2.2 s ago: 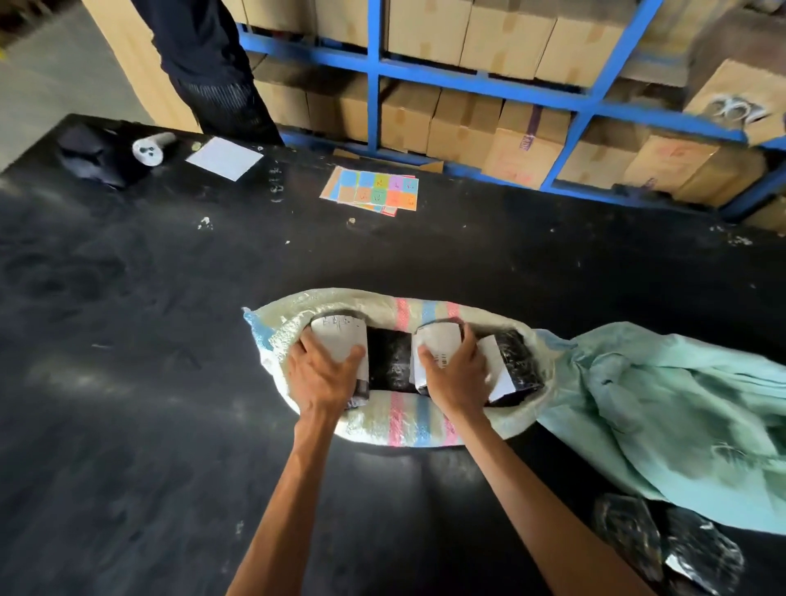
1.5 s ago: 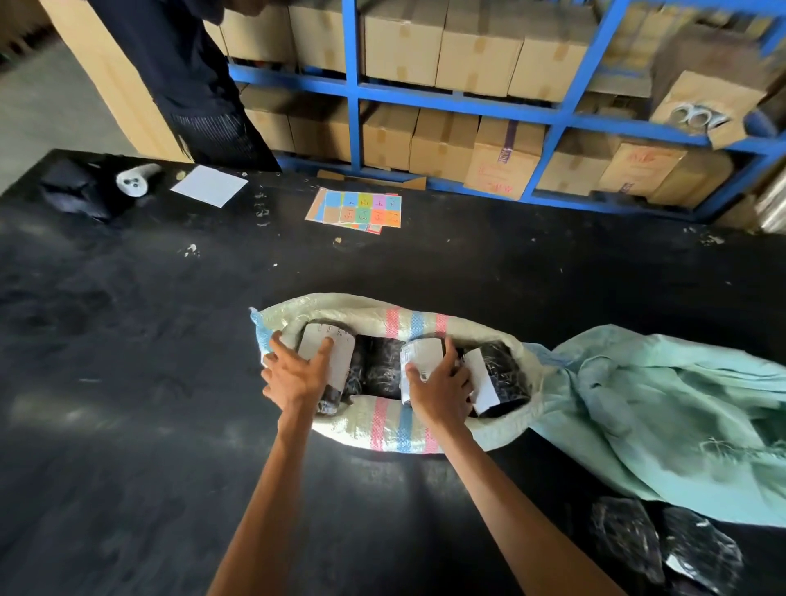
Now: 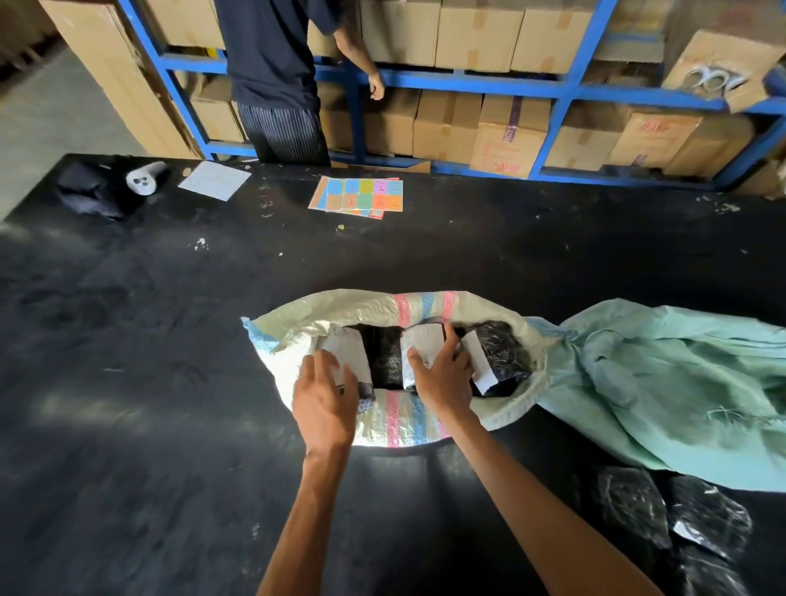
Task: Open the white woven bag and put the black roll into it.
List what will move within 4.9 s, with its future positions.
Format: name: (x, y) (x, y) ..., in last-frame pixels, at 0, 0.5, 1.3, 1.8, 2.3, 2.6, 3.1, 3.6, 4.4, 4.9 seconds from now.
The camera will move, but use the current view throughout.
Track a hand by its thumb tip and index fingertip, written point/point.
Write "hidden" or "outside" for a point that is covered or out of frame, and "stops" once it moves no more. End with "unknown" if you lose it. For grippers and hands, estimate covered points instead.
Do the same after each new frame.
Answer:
white woven bag with stripes: (395, 369) (395, 369) (372, 354) stops
large black roll with white label: (346, 364) (372, 339) (312, 350) (303, 347) (307, 358) stops
black roll with white label: (422, 353) (422, 354) (400, 336) (393, 333) (401, 339) stops
black wrapped roll: hidden hidden hidden hidden outside outside outside (466, 477) (363, 336) (358, 339)
black wrapped roll: (710, 575) (710, 575) (710, 575) (710, 575) (710, 575) (708, 591) outside (532, 435) (415, 308) (422, 307)
left hand: (350, 367)/(331, 366) (386, 365)/(342, 316) (337, 355)/(281, 344) (318, 348)/(275, 342) (586, 532)/(554, 483) outside outside (483, 473)/(434, 451) (382, 339)/(346, 343) (400, 345)/(378, 327)
right hand: (413, 349)/(450, 323) (414, 350)/(451, 325) (398, 339)/(420, 307) (398, 338)/(416, 304) (693, 487)/(697, 451) outside/(728, 571) outside (553, 443)/(546, 432) (414, 321)/(429, 308) (466, 324)/(473, 294)

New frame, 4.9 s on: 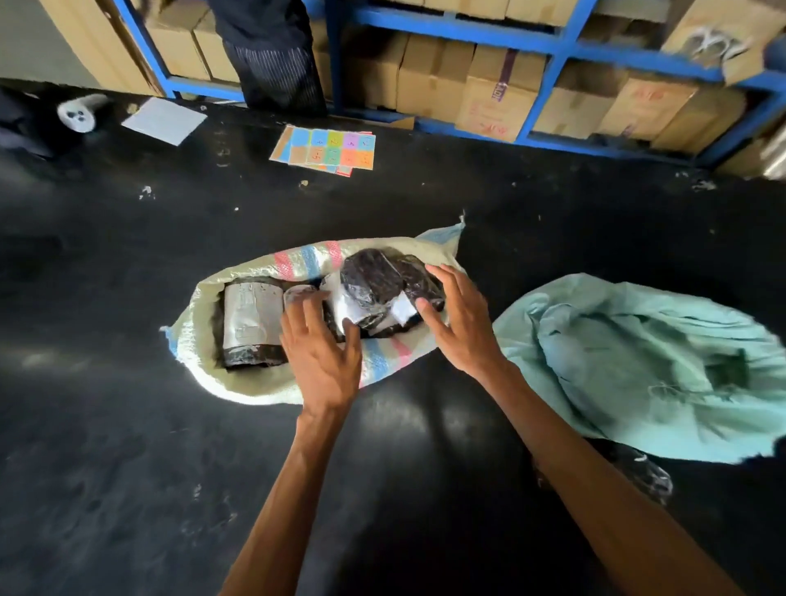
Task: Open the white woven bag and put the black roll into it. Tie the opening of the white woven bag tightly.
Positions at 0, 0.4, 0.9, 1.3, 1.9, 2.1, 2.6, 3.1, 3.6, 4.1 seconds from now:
white woven bag with stripes: (319, 320) (319, 320) (319, 320) (319, 320) (319, 320) (319, 320) (330, 324) (344, 309) (485, 274) (664, 402)
black wrapped roll: (307, 307) (317, 328) (317, 328) (317, 328) (317, 328) (317, 328) (317, 328) (317, 328) hidden hidden
black wrapped roll: hidden (584, 482) (585, 479) (503, 425) (256, 320) (257, 313) (255, 322) (255, 322) (255, 322) hidden
black wrapped roll: (641, 474) (640, 491) (618, 480) (556, 404) (306, 290) (306, 285) (321, 279) stops
left hand: (347, 316)/(325, 296) (589, 461)/(546, 447) (580, 513)/(575, 448) (505, 469)/(476, 383) (260, 349)/(255, 287) (266, 343)/(253, 271) (200, 338)/(202, 348) (219, 318)/(210, 329) (305, 136)/(300, 165) (495, 230)/(500, 236)
right hand: (421, 297)/(432, 266) (682, 464)/(712, 454) (627, 520)/(659, 468) (556, 449)/(581, 376) (312, 318)/(302, 255) (309, 317)/(300, 249) (454, 282)/(463, 285) (482, 280)/(484, 277) outside outside

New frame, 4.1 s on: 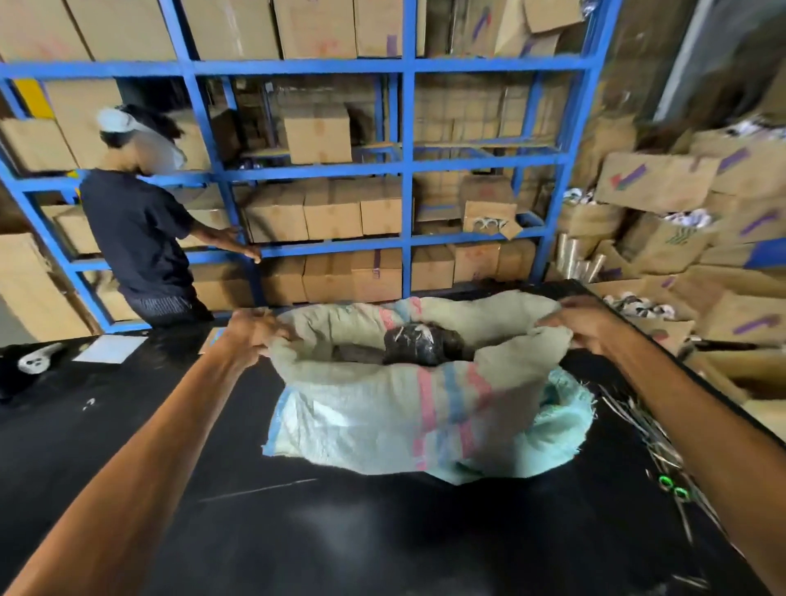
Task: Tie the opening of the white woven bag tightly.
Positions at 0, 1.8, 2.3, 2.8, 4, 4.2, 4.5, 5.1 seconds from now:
white woven bag with stripes: (411, 391) (434, 385) (441, 335) (474, 335) (490, 297) (475, 281) (473, 275) (493, 249)
left hand: (286, 327)/(286, 328) (310, 306)/(296, 304) unknown
right hand: (531, 330)/(544, 318) (586, 270)/(585, 267) (610, 182)/(625, 157) (636, 186)/(609, 189) (690, 61)/(655, 72) (725, 74)/(704, 55) (715, 90)/(750, 99) outside

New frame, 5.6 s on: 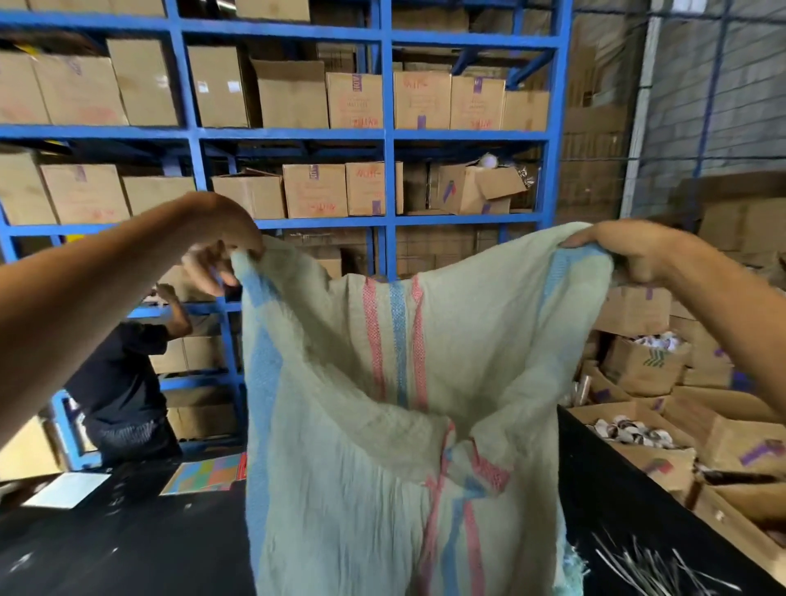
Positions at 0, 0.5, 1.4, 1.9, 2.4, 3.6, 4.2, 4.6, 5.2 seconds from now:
white woven bag with stripes: (411, 424) (430, 406) (433, 412) (428, 417) (422, 405) (416, 416) (404, 403) (396, 408) (396, 412)
left hand: (255, 267)/(238, 269) (361, 208)/(359, 204) (395, 227)/(383, 216) (385, 224)/(377, 221) (481, 290)/(440, 261) (390, 259)/(400, 255) (397, 253)/(403, 259) (398, 304)/(395, 279) (365, 283)/(373, 281)
right hand: (562, 249)/(560, 252) (532, 219)/(545, 217) (480, 293)/(487, 295) (526, 311)/(489, 290) (485, 226)/(517, 207) (440, 333)/(446, 341) (463, 220)/(460, 218) (439, 228)/(439, 217) (435, 339)/(430, 331)

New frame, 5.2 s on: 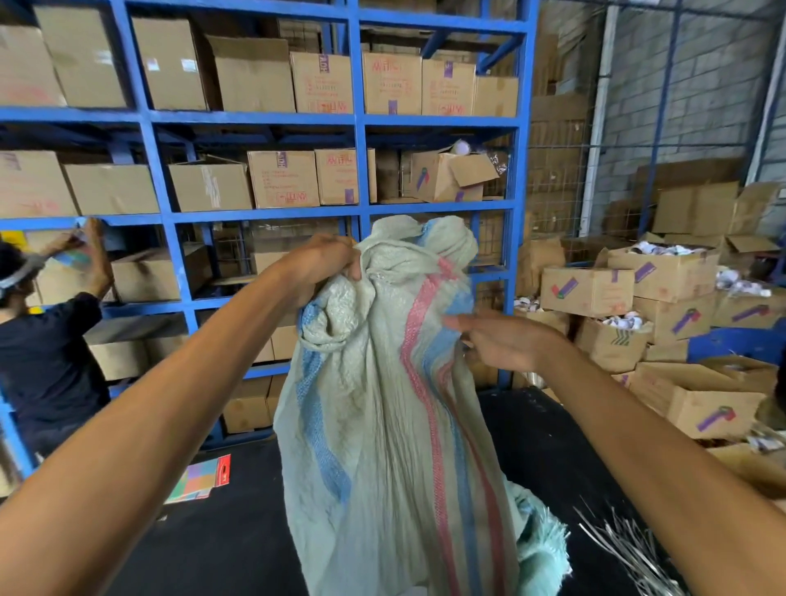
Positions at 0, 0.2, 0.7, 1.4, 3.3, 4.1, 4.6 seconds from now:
white woven bag with stripes: (393, 412) (400, 414) (410, 433) (390, 450) (404, 501) outside outside
left hand: (353, 276)/(362, 273) (385, 264)/(395, 270) (353, 367)/(336, 318) (408, 377)/(404, 375) (457, 472)/(438, 449) (530, 567)/(519, 559) (525, 578)/outside
right hand: (432, 333)/(423, 324) (372, 383)/(370, 360) (394, 319)/(417, 295) (427, 481)/(413, 427) (444, 430)/(451, 432) (622, 542)/(623, 551) outside

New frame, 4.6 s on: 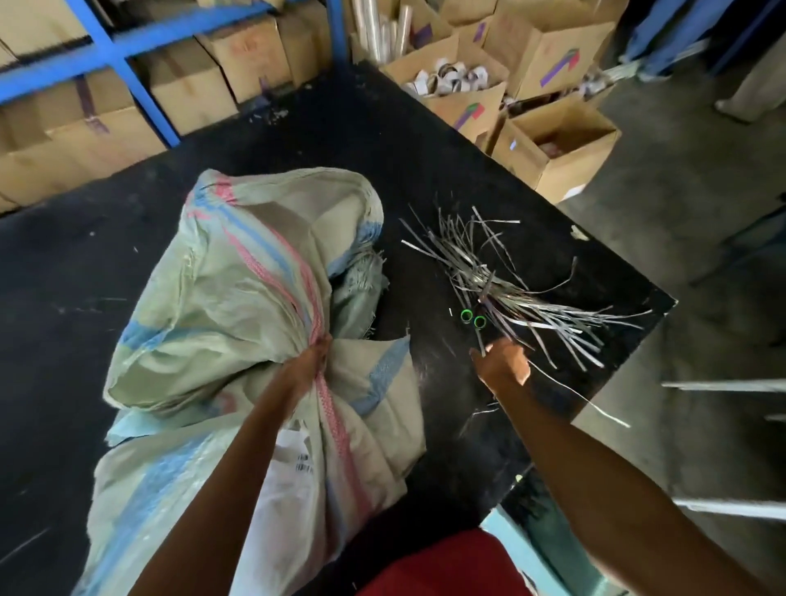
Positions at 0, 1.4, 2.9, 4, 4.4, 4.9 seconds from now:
white woven bag with stripes: (264, 381) (200, 448) (183, 464) (196, 501) stops
thin dark tie string: (481, 344) (253, 398) (237, 366) (236, 447) (142, 488) (124, 503)
left hand: (330, 334)/(328, 362) (244, 424)/(257, 413) (200, 390)/(180, 365) (213, 385)/(148, 448) (55, 454)/(112, 492) (94, 522)/(93, 553)
right hand: (473, 352)/(495, 355) (255, 385)/(253, 389) (236, 381)/(218, 357) (242, 461)/(252, 493) (184, 463)/(186, 475) (158, 470)/(154, 475)

